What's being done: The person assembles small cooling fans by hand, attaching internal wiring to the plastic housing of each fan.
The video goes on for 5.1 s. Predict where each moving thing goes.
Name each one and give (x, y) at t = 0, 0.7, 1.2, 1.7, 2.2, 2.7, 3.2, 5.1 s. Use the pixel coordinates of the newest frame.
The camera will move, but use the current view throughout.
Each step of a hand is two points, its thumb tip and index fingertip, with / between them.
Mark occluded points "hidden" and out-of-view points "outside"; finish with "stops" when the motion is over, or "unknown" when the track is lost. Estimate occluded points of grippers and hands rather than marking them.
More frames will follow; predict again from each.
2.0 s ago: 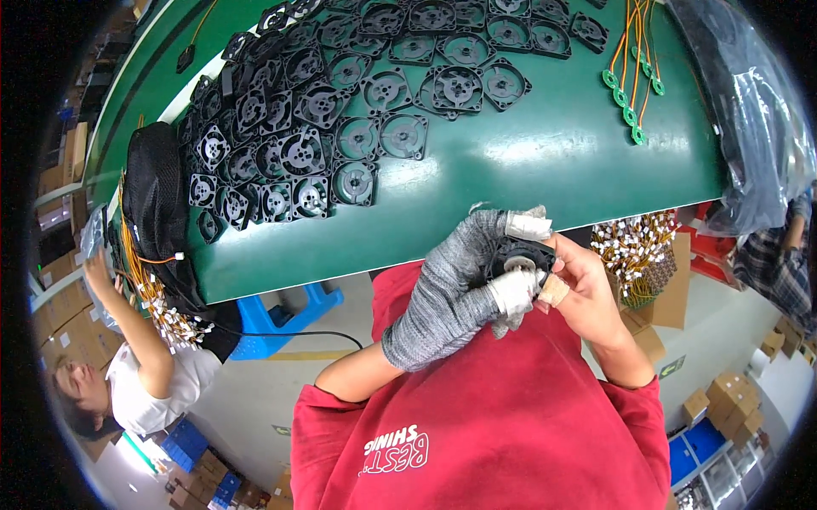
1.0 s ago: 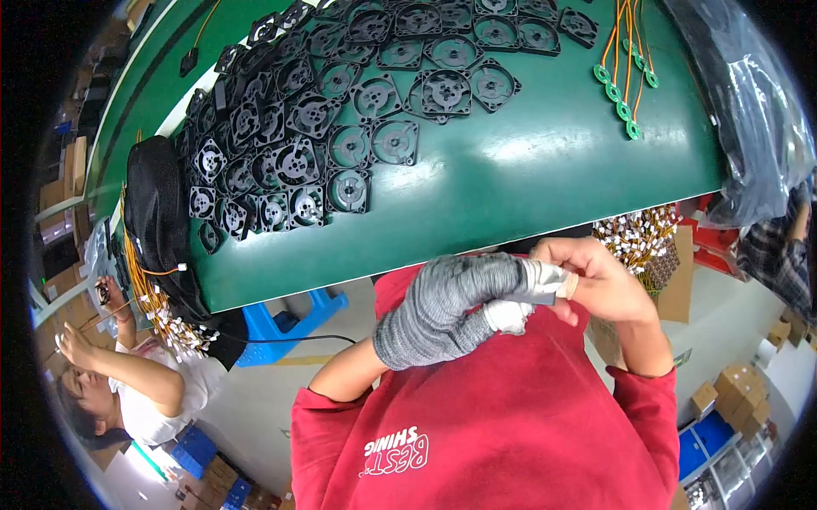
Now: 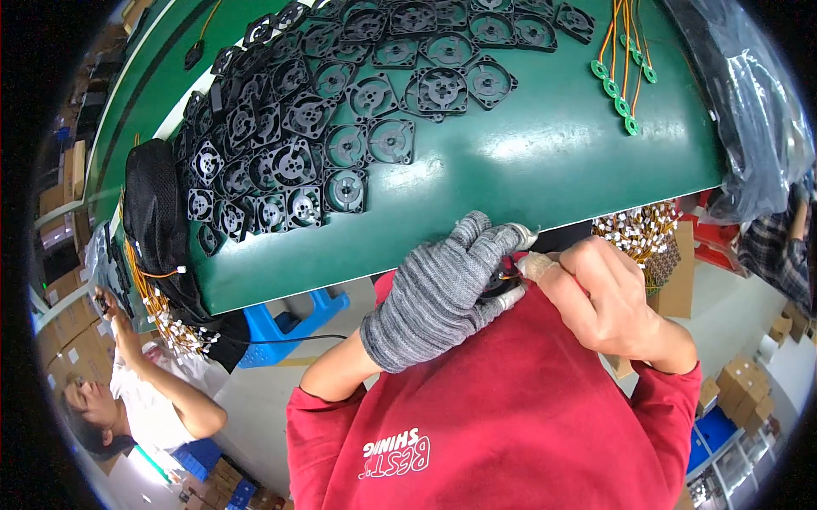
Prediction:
black fan housing with wired stator: (500, 277) (509, 283) (512, 286) (499, 254) (480, 211) outside outside outside
black plastic fan housing: (489, 82) (489, 82) (489, 82) (489, 82) (489, 82) (489, 82) hidden (529, 247)
green stator board with orange wires: (631, 125) (631, 125) (631, 125) (631, 125) (631, 125) (631, 125) (632, 105) (542, 251)
left hand: (513, 288)/(516, 234) (543, 320)/(547, 247) (531, 302)/(542, 235) (532, 307)/(557, 296) (521, 269)/(501, 163) outside (500, 138)/(502, 79) (511, 280)/(531, 201)
right hand: (549, 284)/(542, 265) (547, 288)/(551, 279) (548, 290)/(557, 272) (550, 307)/(550, 284) (581, 260)/(571, 257) (634, 140)/(622, 110) (638, 147)/(642, 121) (552, 259)/(547, 248)

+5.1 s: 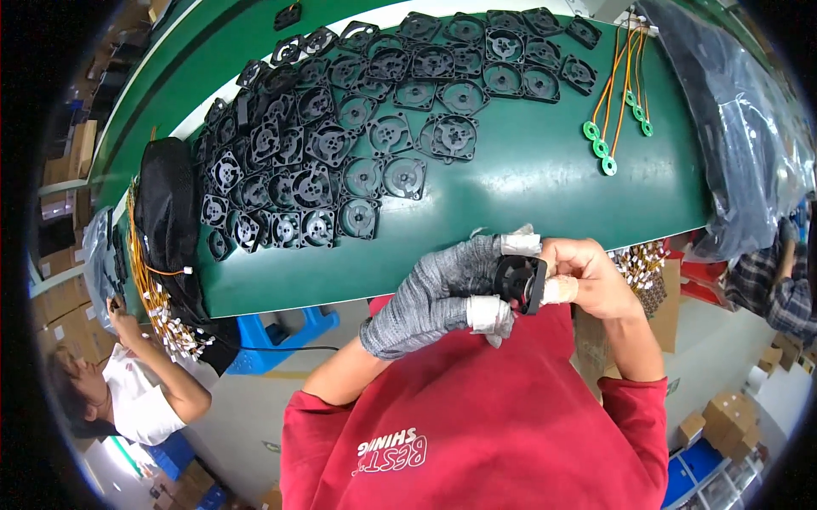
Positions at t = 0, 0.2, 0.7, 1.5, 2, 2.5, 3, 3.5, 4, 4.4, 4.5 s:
black plastic fan housing: (520, 282) (515, 277) (518, 276) (511, 285) (509, 294) (505, 292) (502, 290) (498, 302) (506, 318) (505, 306) (506, 308)
green stator board with orange wires: (531, 286) (522, 281) (520, 282) (509, 285) (508, 291) (506, 290) (503, 290) (497, 303) (503, 323) (503, 310) (504, 312)
left hand: (502, 309)/(524, 241) (500, 300)/(519, 234) (518, 314)/(522, 227) (513, 295)/(522, 244) (508, 289)/(519, 254) (511, 331)/(532, 278) (502, 299)/(515, 243) (515, 316)/(520, 268) (530, 359)/(538, 303) (531, 337)/(535, 267) (528, 336)/(537, 267)
right hand: (540, 293)/(536, 283) (536, 285)/(539, 280) (533, 287)/(542, 280) (525, 307)/(529, 296) (524, 318)/(527, 310) (545, 295)/(541, 291) (532, 299)/(532, 287) (548, 310)/(542, 290) (531, 334)/(539, 327) (544, 317)/(543, 302) (541, 316)/(543, 300)

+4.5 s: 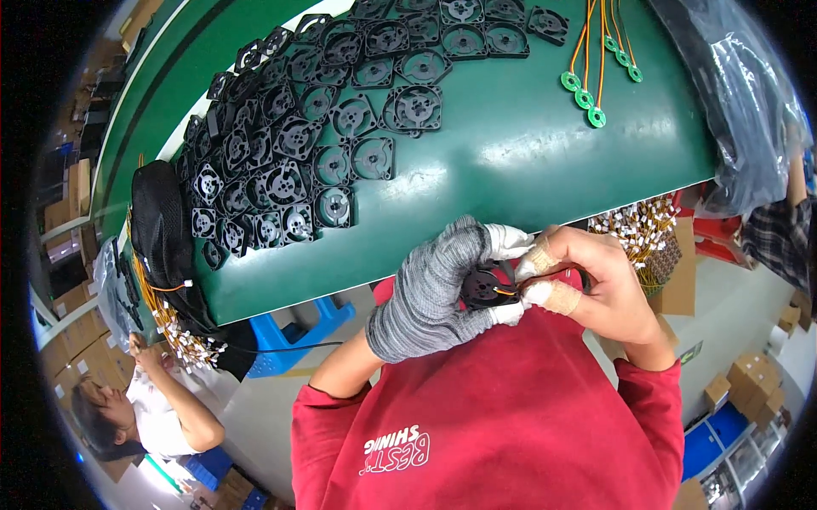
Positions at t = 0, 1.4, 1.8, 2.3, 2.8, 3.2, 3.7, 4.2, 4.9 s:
black plastic fan housing: (489, 286) (504, 293) (505, 291) (506, 289) (504, 280) (504, 275) (504, 270) (504, 265) outside
green stator board with orange wires: (489, 289) (504, 296) (506, 294) (507, 291) (503, 283) (503, 279) (503, 274) (502, 269) outside
left hand: (523, 313)/(522, 236) (521, 309)/(530, 250) (513, 324)/(539, 303) (520, 314)/(531, 260) (524, 313)/(523, 246) (533, 327)/(552, 328) (508, 287)/(526, 267) (523, 309)/(521, 239) outside
right hand: (534, 291)/(534, 273) (544, 297)/(551, 273) (542, 313)/(552, 286) (542, 289)/(534, 290) (540, 297)/(536, 282) (553, 319)/(549, 298) (538, 276)/(525, 276) (538, 278)/(531, 281) (615, 132)/(610, 98)

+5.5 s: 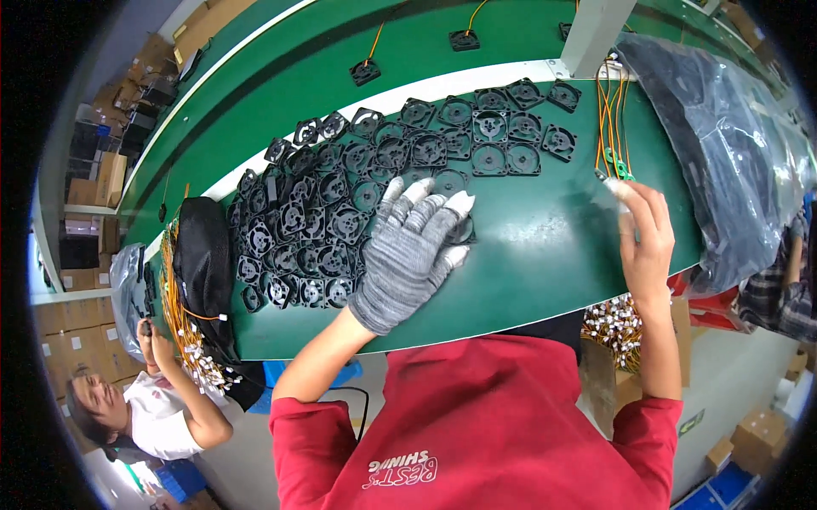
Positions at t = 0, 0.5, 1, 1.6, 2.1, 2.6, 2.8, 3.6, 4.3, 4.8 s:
black plastic fan housing: (457, 227) (477, 294) (479, 306) (498, 306) (505, 347) (488, 360) (485, 371) (498, 354) (489, 344) (488, 348)
green stator board with orange wires: (610, 182) (592, 223) (570, 261) (541, 307) (513, 346) (474, 363) (471, 374) (494, 359) (488, 345) (487, 346)
left hand: (462, 252)/(466, 199) (487, 311)/(482, 262) (477, 323)/(487, 278) (499, 333)/(497, 275) (488, 374)/(500, 311) (472, 392)/(474, 334) (467, 397)/(469, 341) (495, 378)/(504, 323) (492, 351)/(497, 314) (491, 348)/(498, 320)
right hand: (625, 213)/(622, 187) (615, 237)/(611, 223) (685, 253)/(676, 180) (548, 318)/(551, 312) (527, 350)/(519, 348) (502, 366)/(499, 362) (498, 375)/(493, 370) (513, 362)/(514, 355) (508, 366)/(511, 355) (508, 368)/(507, 358)

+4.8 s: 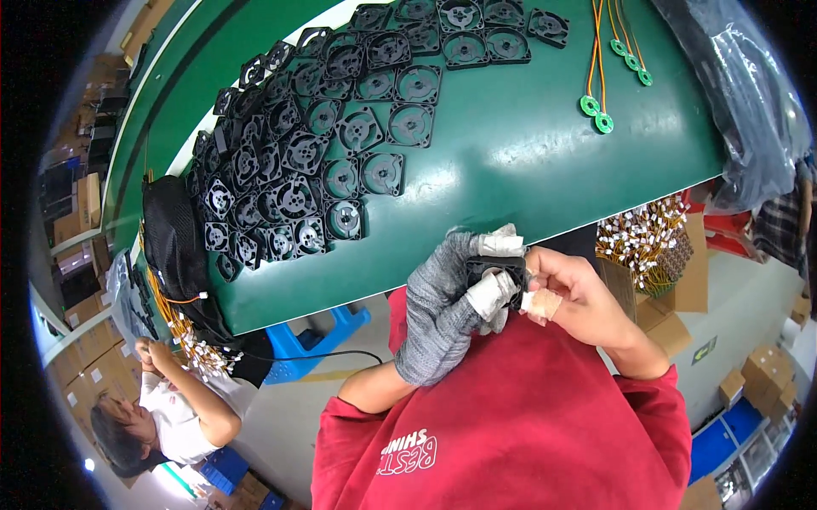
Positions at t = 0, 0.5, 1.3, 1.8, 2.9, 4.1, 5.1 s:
black plastic fan housing: (497, 279) (502, 271) (493, 282) (487, 293) (501, 304) (485, 261) outside
green stator board with orange wires: (495, 277) (495, 278) (495, 280) (486, 294) (501, 306) (484, 268) outside
green stator board with orange wires: (604, 122) (604, 122) (604, 122) (604, 122) (604, 122) (604, 122) (616, 91)
left hand: (500, 279)/(504, 242) (508, 287)/(512, 251) (495, 289)/(502, 237) (509, 307)/(509, 255) (525, 322)/(530, 265) (513, 308)/(498, 224) (497, 103)/(497, 52)
right hand: (525, 302)/(522, 289) (527, 278)/(528, 282) (538, 285)/(537, 270) (550, 294)/(539, 278) (548, 304)/(550, 285) (556, 276)/(547, 270) (627, 123)/(619, 96)

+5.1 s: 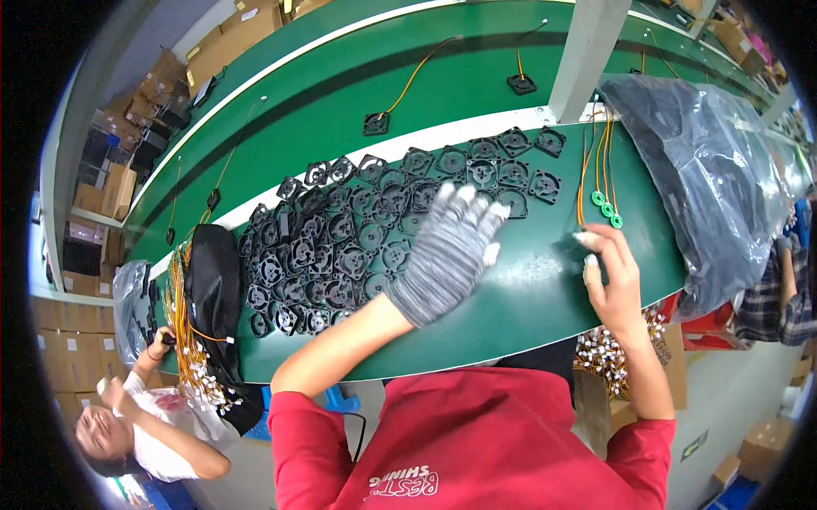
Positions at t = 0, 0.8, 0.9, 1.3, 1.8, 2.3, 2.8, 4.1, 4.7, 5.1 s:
black plastic fan housing: (477, 204) (470, 296) (470, 296) (485, 330) (472, 345) (493, 354) (500, 364) (494, 363) (501, 374) (475, 370)
green stator board with orange wires: (585, 237) (571, 266) (571, 268) (685, 178) (526, 339) (513, 363) (507, 371) (493, 363) (484, 367) (478, 369)
left hand: (496, 247)/(501, 208) (467, 321)/(461, 281) (469, 320)/(464, 276) (489, 352)/(489, 305) (473, 367)/(465, 316) (494, 387)/(491, 320) (500, 398)/(503, 331) (488, 367)/(498, 336) (499, 389)/(507, 357) (480, 398)/(480, 334)
right hand: (591, 261)/(586, 241) (578, 278)/(577, 266) (579, 279)/(577, 268) (680, 176)/(676, 168) (526, 355)/(509, 314) (514, 368)/(516, 363) (514, 381)/(521, 369) (503, 383)/(515, 372) (513, 375)/(512, 369) (501, 375)/(499, 373)

